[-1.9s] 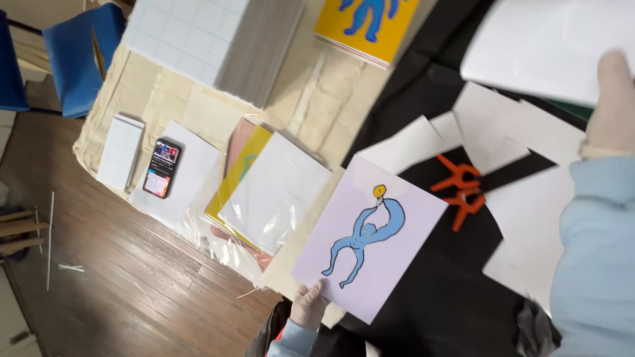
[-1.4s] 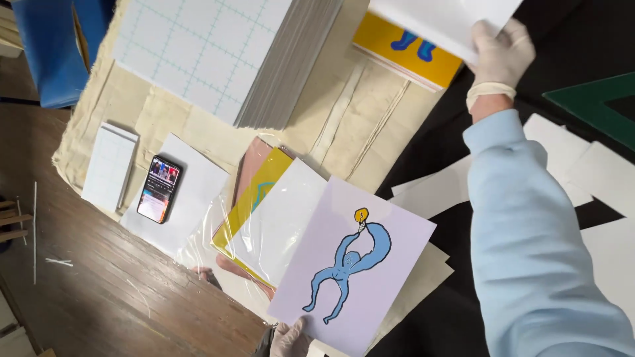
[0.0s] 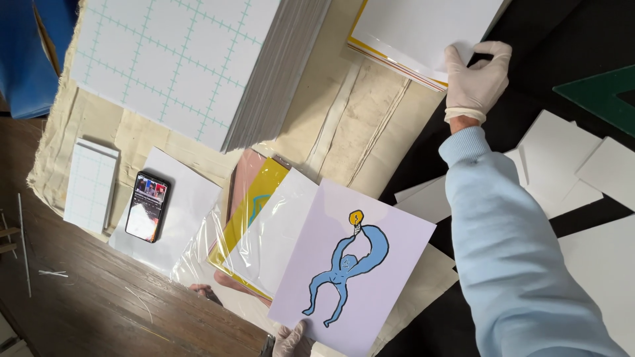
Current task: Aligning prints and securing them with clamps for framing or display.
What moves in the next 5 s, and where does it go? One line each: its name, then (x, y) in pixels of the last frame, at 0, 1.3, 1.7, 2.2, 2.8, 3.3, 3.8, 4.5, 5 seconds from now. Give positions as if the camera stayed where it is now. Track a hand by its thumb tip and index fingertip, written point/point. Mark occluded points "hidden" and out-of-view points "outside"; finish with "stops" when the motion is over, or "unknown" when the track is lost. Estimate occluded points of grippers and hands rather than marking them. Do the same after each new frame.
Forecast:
lilac print of a blue figure with white back: (351, 268) (512, 246) (504, 17) outside outside outside outside stops
glossy white release sheet: (427, 30) (339, 79) (339, 79) hidden hidden hidden hidden hidden hidden
white mounting board with green grid backing: (174, 58) (174, 58) (174, 58) (174, 58) (174, 58) (174, 58) (174, 58) (160, 47) (186, 52)
left hand: (301, 322)/(305, 306) (382, 269)/(408, 250) (326, 136)/(322, 113) (347, 33)/outside (344, 33)/outside (343, 32)/outside (348, 60)/(343, 15) (144, 109)/(161, 125) (116, 79)/(49, 65)
right hand: (448, 52)/(478, 50) (489, 128)/(492, 108) (560, 45)/(570, 3) outside outside (418, 67)/(461, 2) (418, 70)/(458, 5) (402, 179)/(398, 157) (337, 203)/(335, 173)

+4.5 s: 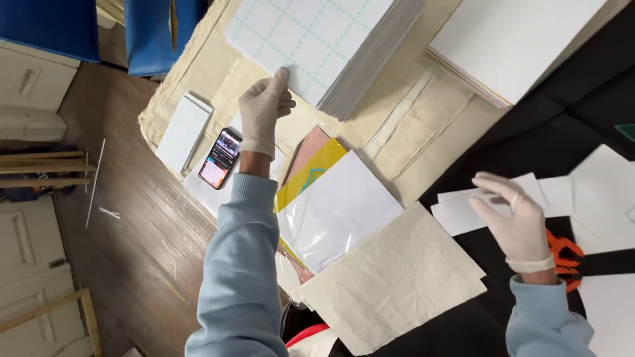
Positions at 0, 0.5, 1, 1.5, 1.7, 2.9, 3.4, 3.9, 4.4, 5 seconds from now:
white mounting board with green grid backing: (308, 35) (317, 46) (319, 38) (324, 38) (327, 37) (601, 356) outside outside (562, 311) (504, 356)
left hand: (282, 74)/(283, 93) (265, 48)/(224, 22) (268, 47)/(243, 31) (261, 35)/(245, 32) (256, 35)/(245, 31) outside outside outside (518, 328)/(541, 306) outside/(468, 346)
right hand: (473, 202)/(475, 182) (406, 204)/(413, 177) (306, 121)/(339, 79) (322, 113)/(344, 78) (324, 114)/(345, 77) outside outside outside outside outside

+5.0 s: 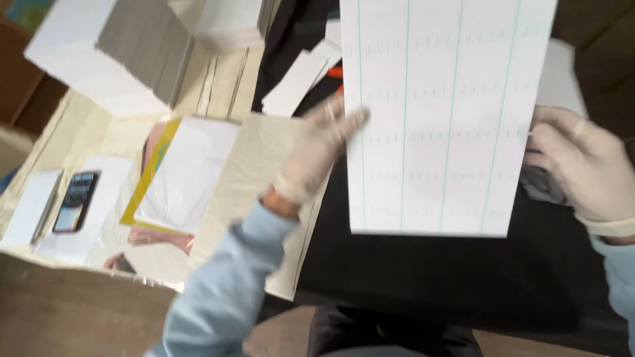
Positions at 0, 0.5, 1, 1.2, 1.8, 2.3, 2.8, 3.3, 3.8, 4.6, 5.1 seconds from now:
white mounting board with green grid backing: (439, 109) (507, 256) (431, 261) (450, 276) (426, 248) (425, 250) (424, 253) stops
left hand: (363, 115)/(371, 99) (343, 288)/(347, 237) (371, 319)/(372, 297) (370, 316)/(373, 295) (367, 309)/(358, 278) (395, 334)/(397, 286) (407, 335)/(403, 284) stops
right hand: (533, 134)/(518, 125) (486, 203)/(467, 192) (386, 267)/(367, 254) (436, 304)/(416, 271) (449, 346)/(444, 316) (451, 349)/(451, 315) (433, 342)/(437, 312) (436, 344)/(437, 314) (439, 345)/(436, 314) (441, 341)/(437, 319) (436, 333)/(441, 323)

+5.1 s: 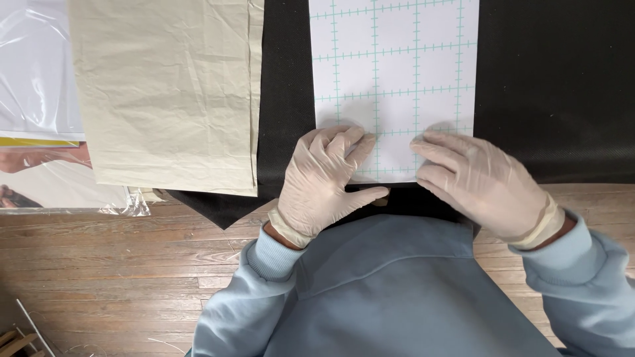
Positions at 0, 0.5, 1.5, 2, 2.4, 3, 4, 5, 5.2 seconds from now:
white mounting board with green grid backing: (394, 81) (394, 80) (397, 85) (398, 92) (393, 93) (399, 93) (402, 93) stops
left hand: (384, 191)/(367, 136) (384, 186)/(368, 137) (405, 232)/(410, 193) (399, 222)/(402, 185) (401, 216)/(401, 176) (401, 208)/(400, 173) (399, 200)/(404, 170) (381, 174)/(392, 166) (381, 177)/(396, 161)
right hand: (423, 183)/(429, 169) (424, 177)/(429, 164) (426, 174)/(432, 159) (428, 174)/(433, 163) (440, 201)/(439, 178) (454, 188)/(463, 179) (469, 223)/(476, 210) (423, 207)/(430, 170) (417, 215)/(429, 165)

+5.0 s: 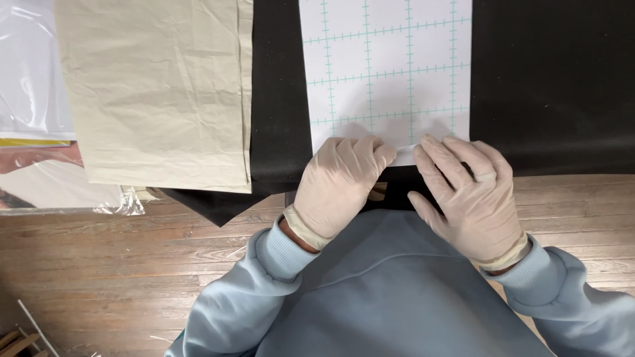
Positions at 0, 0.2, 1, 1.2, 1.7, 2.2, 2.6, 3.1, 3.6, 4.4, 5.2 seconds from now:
left hand: (369, 156)/(379, 147) (369, 159)/(383, 142) (358, 168)/(373, 149) (355, 163)/(372, 142) (374, 164)/(372, 151) (351, 154)/(367, 139) (354, 157)/(372, 140) (361, 158)/(366, 150) (356, 161)/(371, 142) (356, 164)/(372, 140) (382, 200)/(380, 150)
right hand: (413, 189)/(418, 150) (408, 197)/(417, 145) (418, 162)/(414, 149) (413, 169)/(410, 149) (395, 158)/(396, 151) (404, 147)/(396, 143) (407, 147)/(402, 146) (408, 143)/(402, 143) (414, 147)/(401, 138) (393, 203)/(401, 151) (395, 204)/(401, 150)

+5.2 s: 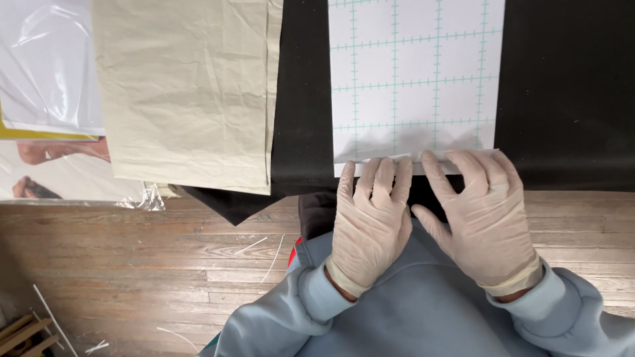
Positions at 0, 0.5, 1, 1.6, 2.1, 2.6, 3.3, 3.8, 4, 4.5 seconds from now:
left hand: (400, 205)/(403, 156) (402, 201)/(405, 153) (404, 202)/(407, 154) (404, 204)/(408, 155) (402, 203)/(407, 154) (399, 202)/(403, 153) (399, 199)/(391, 154) (383, 194)/(383, 157) (380, 194)/(380, 158) (367, 194)/(369, 160)
right hand: (413, 211)/(423, 157) (412, 212)/(426, 157) (411, 215)/(428, 157) (408, 215)/(428, 157) (408, 218)/(430, 158) (413, 219)/(423, 162) (415, 217)/(428, 163) (432, 213)/(440, 165) (440, 214)/(451, 166) (449, 214)/(459, 167)

